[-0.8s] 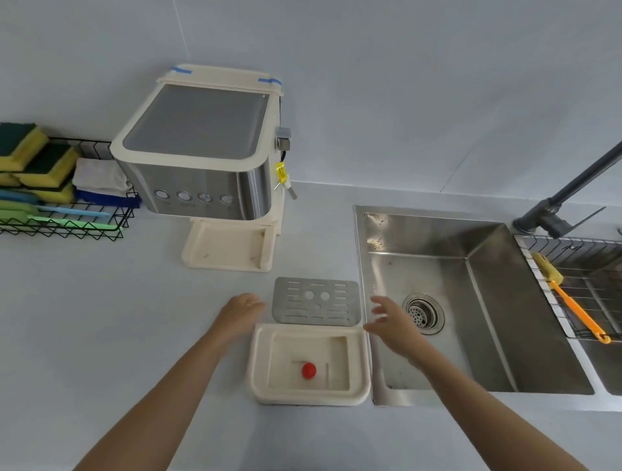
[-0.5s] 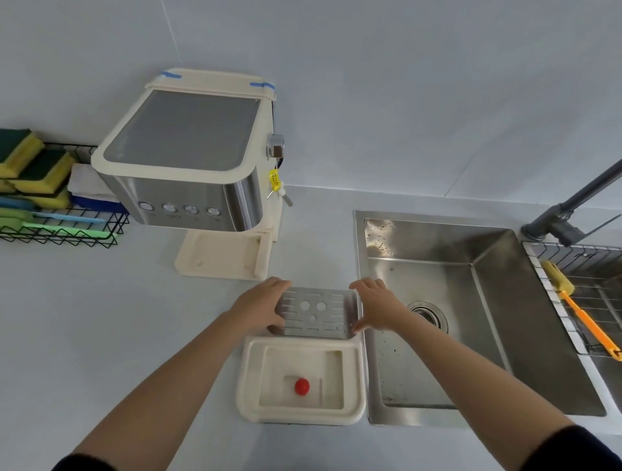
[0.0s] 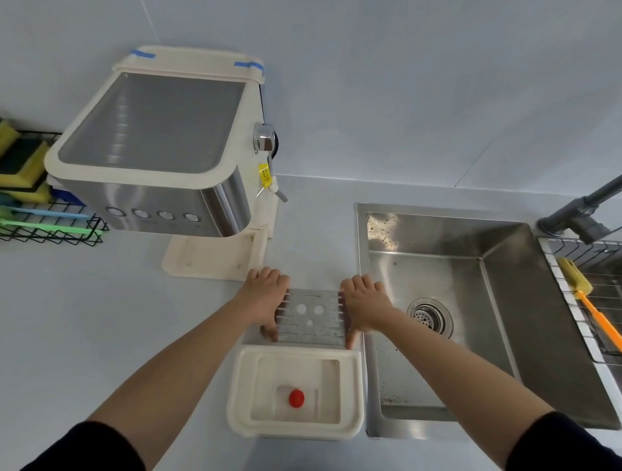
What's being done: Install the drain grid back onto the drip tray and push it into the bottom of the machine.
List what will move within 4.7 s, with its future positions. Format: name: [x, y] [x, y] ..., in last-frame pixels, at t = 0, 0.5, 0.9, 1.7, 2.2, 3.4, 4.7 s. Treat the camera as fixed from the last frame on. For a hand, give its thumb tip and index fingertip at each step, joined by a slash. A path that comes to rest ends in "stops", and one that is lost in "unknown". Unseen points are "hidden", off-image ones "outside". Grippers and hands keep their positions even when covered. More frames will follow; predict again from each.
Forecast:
perforated metal drain grid: [310, 317] [312, 310] [309, 302] [295, 392] [296, 391] [254, 307] [211, 259]
cream drip tray with red float: [296, 391] [296, 391] [296, 391] [296, 391] [297, 392] [256, 311] [215, 267]
left hand: [278, 332]/[283, 284] [280, 312]/[282, 282] [263, 281]/[258, 278] [247, 365]/[235, 371] [250, 356]/[233, 355] [204, 300]/[197, 305] [176, 246]/[168, 257]
right hand: [340, 344]/[343, 286] [346, 316]/[349, 294] [354, 295]/[371, 291] [337, 369]/[357, 380] [345, 355]/[366, 337] [310, 298]/[305, 298] [254, 256]/[257, 262]

